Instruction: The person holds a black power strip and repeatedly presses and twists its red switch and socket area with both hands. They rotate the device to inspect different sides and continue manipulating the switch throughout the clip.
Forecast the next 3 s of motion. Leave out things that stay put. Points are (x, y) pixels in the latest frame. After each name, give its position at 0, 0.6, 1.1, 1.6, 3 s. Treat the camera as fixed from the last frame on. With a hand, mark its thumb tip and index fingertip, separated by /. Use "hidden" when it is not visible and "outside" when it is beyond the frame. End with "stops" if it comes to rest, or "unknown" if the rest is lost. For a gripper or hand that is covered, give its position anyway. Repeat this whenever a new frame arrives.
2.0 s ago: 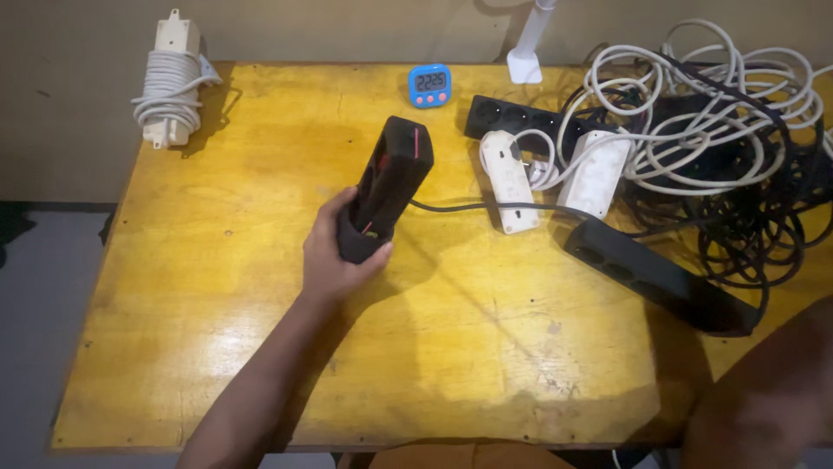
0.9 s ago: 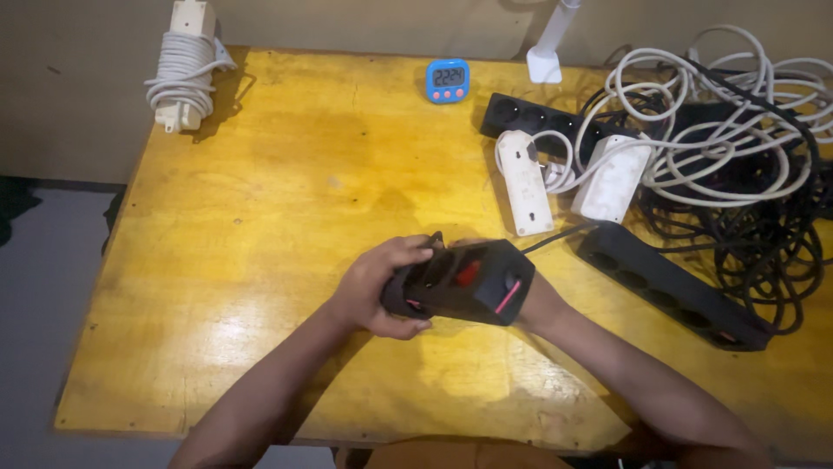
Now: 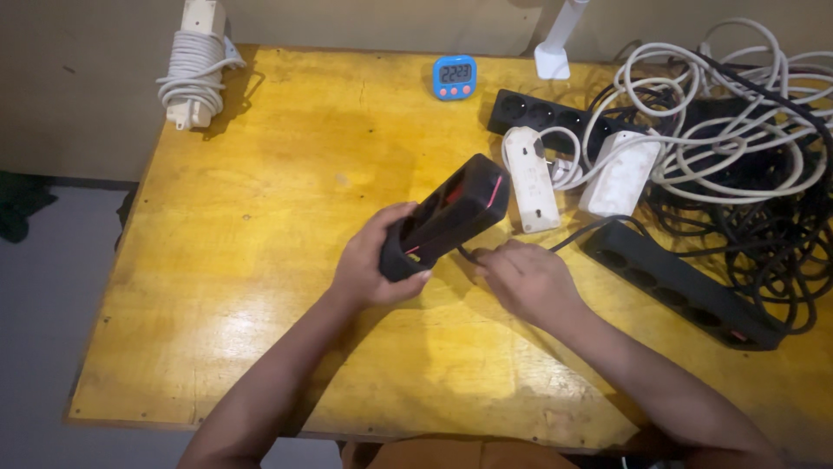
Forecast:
black power strip with red switch and wound cord: (440, 221) (458, 242) (454, 244) (463, 250) (457, 263)
left hand: (426, 273)/(407, 208) (446, 280)/(438, 215) (447, 278)/(452, 219) (456, 289)/(463, 224) (461, 301)/(470, 246)
right hand: (479, 271)/(486, 260) (470, 288)/(468, 269) (466, 287)/(467, 277) (499, 296)/(472, 278) (489, 301)/(469, 287)

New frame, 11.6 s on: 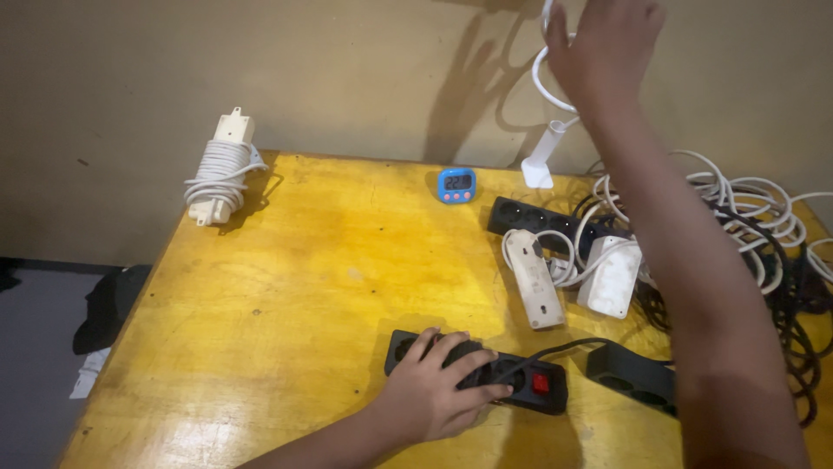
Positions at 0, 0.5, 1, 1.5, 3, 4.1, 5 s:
black power strip with red switch and wound cord: (476, 373) (471, 372) (478, 373) (474, 370) (476, 381) (477, 388) (475, 389)
left hand: (487, 406)/(502, 391) (480, 407)/(499, 386) (484, 408)/(495, 379) (483, 406)/(494, 378) (465, 425)/(488, 371) (474, 427)/(493, 384) (470, 431)/(479, 384)

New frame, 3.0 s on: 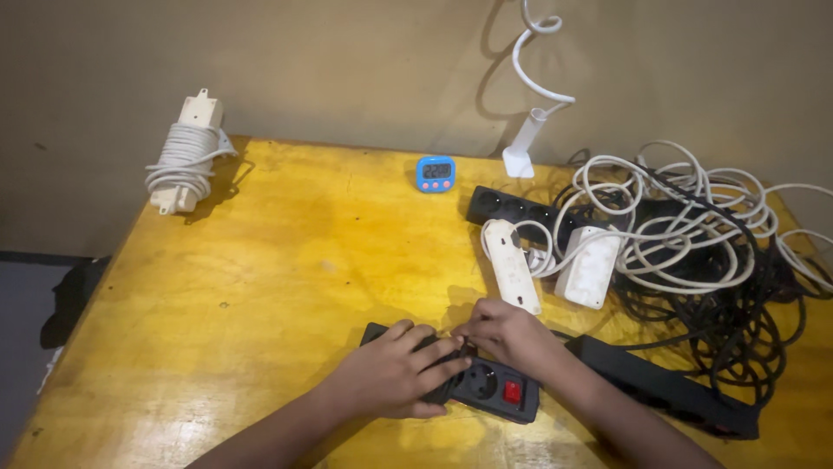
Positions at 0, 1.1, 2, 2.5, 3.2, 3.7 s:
left hand: (439, 416)/(462, 362) (446, 418)/(466, 375) (442, 422)/(452, 376) stops
right hand: (468, 343)/(456, 331) (469, 359)/(450, 340) stops

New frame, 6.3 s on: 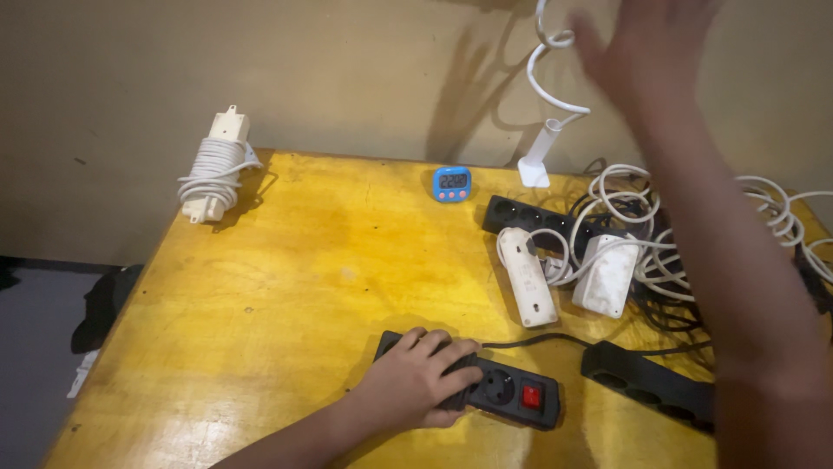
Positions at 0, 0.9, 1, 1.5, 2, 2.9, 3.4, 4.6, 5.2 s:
black power strip with red switch and wound cord: (469, 379) (477, 416) (469, 418) (471, 415) (475, 412) (475, 408) (477, 409) (483, 386) (480, 385)
left hand: (460, 417)/(474, 377) (465, 443)/(475, 414) (460, 452)/(475, 424) (457, 456)/(478, 424) (469, 450)/(487, 408) (469, 451)/(484, 406) (472, 448)/(485, 405) (482, 423)/(483, 376) (475, 421)/(480, 375)

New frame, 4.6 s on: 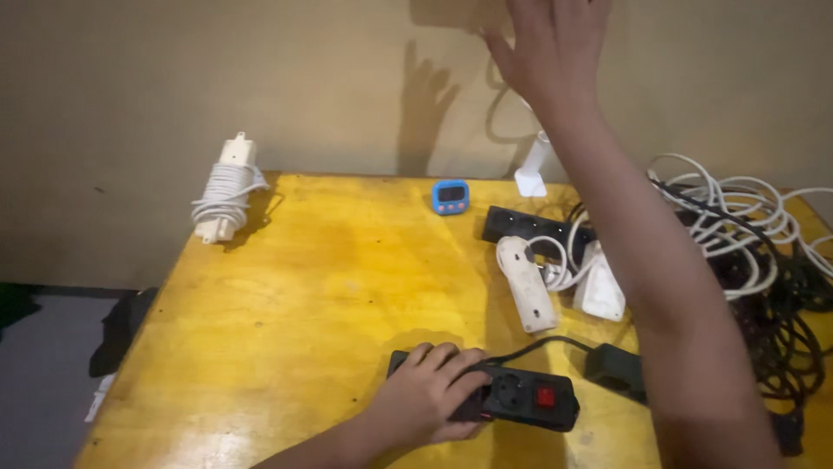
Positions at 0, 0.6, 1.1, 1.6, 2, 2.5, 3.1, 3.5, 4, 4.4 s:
black power strip with red switch and wound cord: (483, 390) (480, 388) (479, 390) (479, 406) (479, 417) (487, 409) (490, 402) (491, 402) (486, 402) (461, 344)
left hand: (483, 426)/(482, 379) (477, 425)/(479, 379) (479, 426)/(479, 380) (465, 443)/(484, 401) (464, 443)/(483, 413) (482, 445)/(487, 399) (487, 444)/(485, 389) (487, 446)/(486, 390) (476, 440)/(497, 388) (462, 381)/(457, 332)

